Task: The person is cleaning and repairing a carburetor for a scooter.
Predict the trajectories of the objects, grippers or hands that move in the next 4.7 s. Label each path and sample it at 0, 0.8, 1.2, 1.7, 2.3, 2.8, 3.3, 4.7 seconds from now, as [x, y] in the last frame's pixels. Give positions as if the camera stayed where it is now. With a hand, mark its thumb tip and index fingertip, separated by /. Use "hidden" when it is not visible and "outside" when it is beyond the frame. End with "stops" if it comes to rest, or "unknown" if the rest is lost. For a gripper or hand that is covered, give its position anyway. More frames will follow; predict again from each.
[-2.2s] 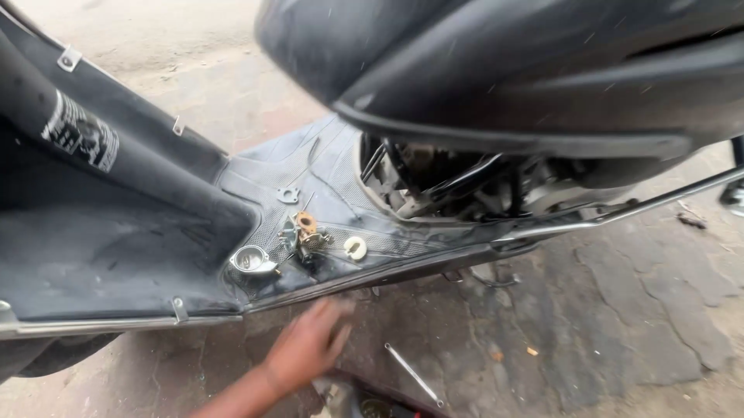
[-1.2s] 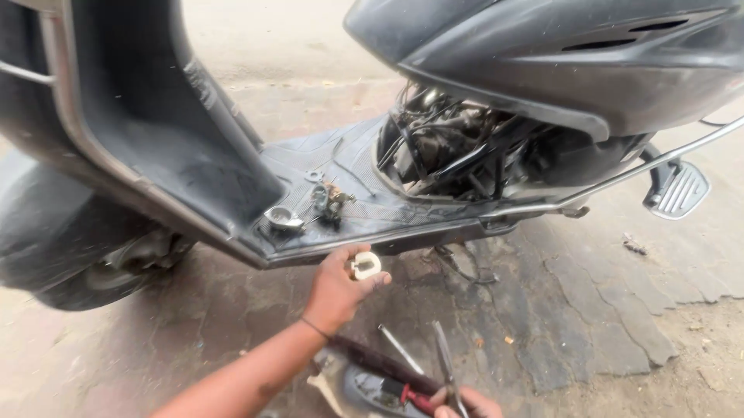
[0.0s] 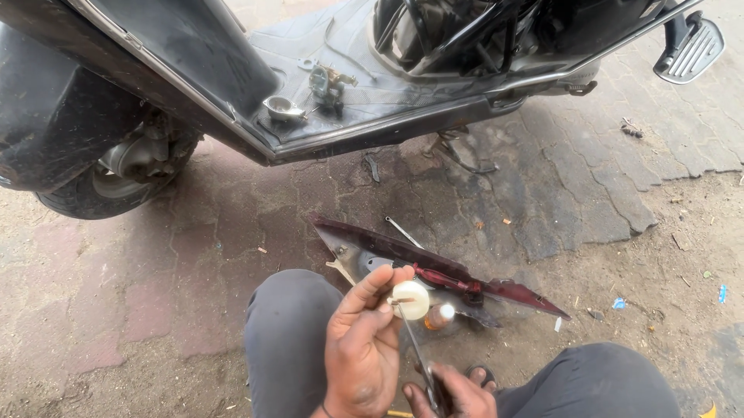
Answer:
white plastic carburetor float: [409, 300] [423, 343] [410, 328] [406, 340] [400, 350] stops
metal scissors: [428, 379] [452, 387] [479, 394] [463, 417] outside outside outside outside
left hand: [383, 309]/[389, 272] [407, 305]/[442, 321] [388, 310]/[417, 304] [400, 334]/[414, 317] [393, 347]/[410, 331] [390, 348]/[403, 337] [396, 348]/[413, 339] [395, 337]/[408, 327]
right hand: [412, 386]/[432, 364] [440, 411]/[446, 372] outside/[475, 381] outside/[473, 395] outside/[458, 405] outside/[453, 408] outside/[458, 407] outside/[447, 406]

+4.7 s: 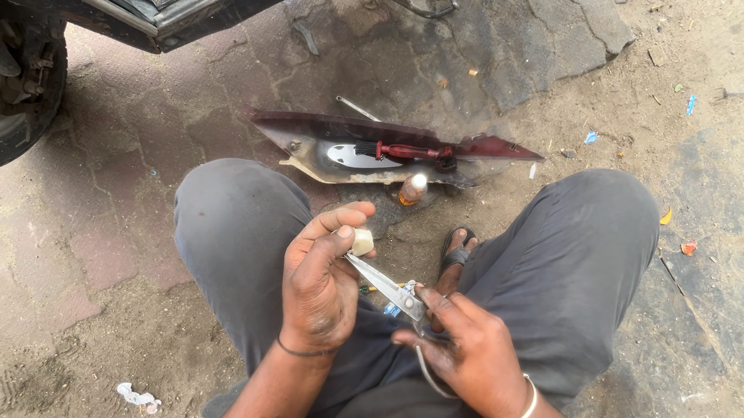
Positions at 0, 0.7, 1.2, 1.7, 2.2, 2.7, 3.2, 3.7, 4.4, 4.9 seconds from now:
white plastic carburetor float: [358, 242] [363, 241] [366, 237] [364, 239] [361, 239] [364, 241] [364, 239] [367, 243] [377, 251] [337, 276]
metal scissors: [410, 304] [407, 310] [406, 318] [405, 321] [407, 325] [406, 325] [490, 357] [515, 405] outside [437, 372]
left hand: [343, 232]/[356, 218] [355, 225]/[370, 209] [362, 216]/[372, 199] [358, 216]/[372, 203] [359, 216]/[373, 202] [356, 217]/[377, 204] [346, 209]/[375, 199] [349, 211]/[382, 199] [340, 212]/[392, 196] [284, 310]/[349, 230]
right hand: [399, 343]/[418, 285] [389, 347]/[409, 293] [386, 348]/[398, 309] [387, 349]/[395, 318] [387, 351]/[399, 321] [388, 348]/[395, 325] [479, 401]/[486, 355] outside/[523, 381] [568, 414]/[579, 405] [429, 399]/[453, 344]

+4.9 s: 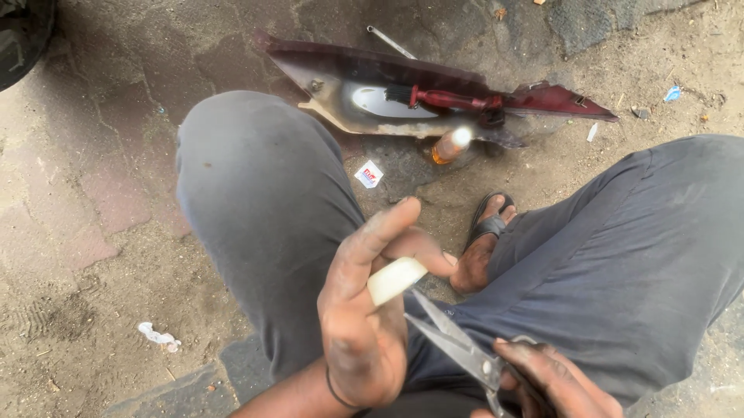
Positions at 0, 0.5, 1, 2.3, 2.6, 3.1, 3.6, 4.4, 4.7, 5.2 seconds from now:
white plastic carburetor float: [396, 280] [376, 287] [385, 274] [385, 274] [386, 268] [391, 265] [397, 268] [411, 269] [402, 261] [410, 285]
metal scissors: [488, 370] [461, 371] [456, 364] [460, 367] [464, 359] [457, 355] [454, 351] [473, 350] [483, 355] [473, 364]
left hand: [335, 331]/[406, 214] [312, 310]/[388, 229] [311, 268]/[389, 209] [305, 267]/[388, 207] [299, 272]/[386, 209] [309, 263]/[394, 199] [335, 268]/[403, 203] [366, 281]/[417, 200] [320, 234]/[413, 192] [319, 273]/[422, 223]
right hand: [477, 399]/[508, 342] [458, 407]/[485, 348] [452, 406]/[482, 346] [442, 411]/[479, 359] [440, 403]/[481, 348] [441, 408]/[478, 342] [438, 406]/[477, 344] [460, 415]/[486, 351] outside/[495, 346] [449, 405]/[495, 346]

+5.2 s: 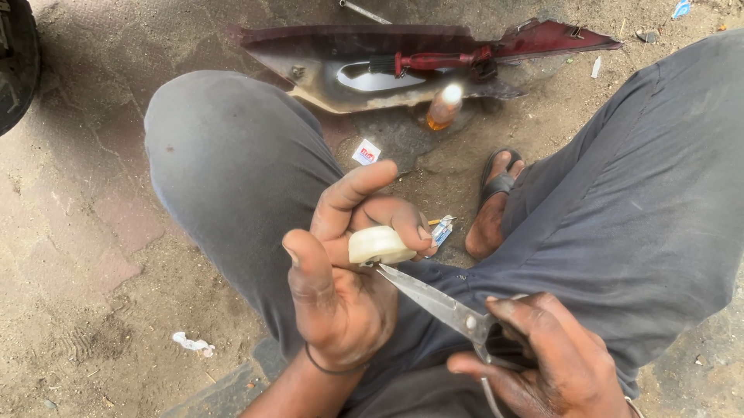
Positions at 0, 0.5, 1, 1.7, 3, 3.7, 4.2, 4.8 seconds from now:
white plastic carburetor float: [380, 246] [373, 258] [373, 261] [380, 263] [368, 262] [357, 268] [355, 273] [362, 300]
metal scissors: [474, 324] [478, 323] [459, 328] [456, 331] [456, 330] [465, 324] [525, 258] [432, 236]
left hand: [278, 246]/[387, 182] [303, 288]/[387, 197] [312, 316]/[369, 205] [318, 321]/[365, 201] [309, 339]/[351, 202] [292, 332]/[341, 204] [240, 293]/[323, 187] [252, 360]/[335, 215]
right hand: [455, 368]/[495, 302] [451, 370]/[493, 305] [448, 375]/[486, 302] [446, 391]/[474, 313] [451, 384]/[486, 316] [456, 370]/[485, 309] [463, 308]/[500, 247] [374, 314]/[416, 229]

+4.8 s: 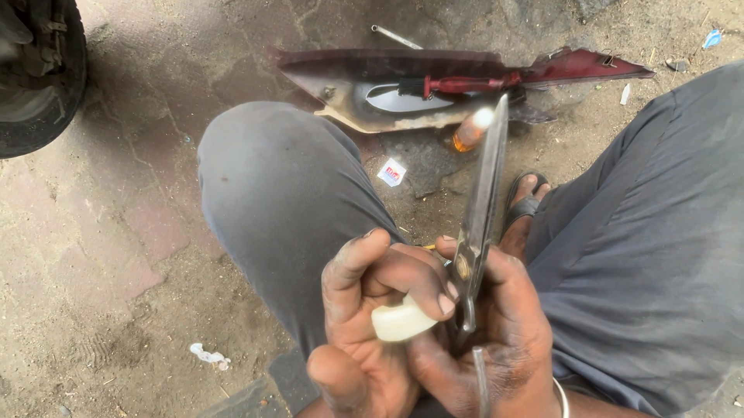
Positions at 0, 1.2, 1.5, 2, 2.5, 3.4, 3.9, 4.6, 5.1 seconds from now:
white plastic carburetor float: [403, 320] [415, 315] [416, 314] [418, 312] [422, 309] [423, 314] [392, 283] [230, 181] hidden
metal scissors: [470, 259] [484, 255] [486, 254] [486, 252] [489, 251] [544, 276] [550, 285] [430, 16] outside
left hand: [304, 376]/[381, 236] [334, 364]/[393, 229] [340, 362]/[398, 230] [348, 364]/[402, 230] [359, 360]/[411, 230] [312, 322]/[399, 207] [282, 256]/[381, 183] [166, 158]/[204, 85] unknown
right hand: [410, 335]/[454, 252] [415, 327]/[443, 247] [415, 330]/[441, 245] [411, 324]/[442, 245] [416, 323]/[440, 248] [465, 318]/[488, 253] [481, 314]/[498, 259] [451, 52]/[451, 11] outside

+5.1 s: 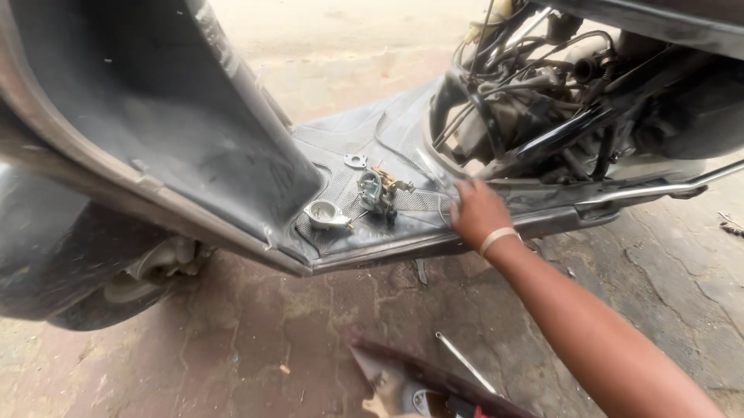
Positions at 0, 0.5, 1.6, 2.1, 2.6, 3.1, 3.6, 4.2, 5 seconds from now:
metal scissors: [446, 181] [432, 170] stops
right hand: [455, 205]/[457, 187] [467, 298]/[461, 284] outside outside outside outside outside outside outside

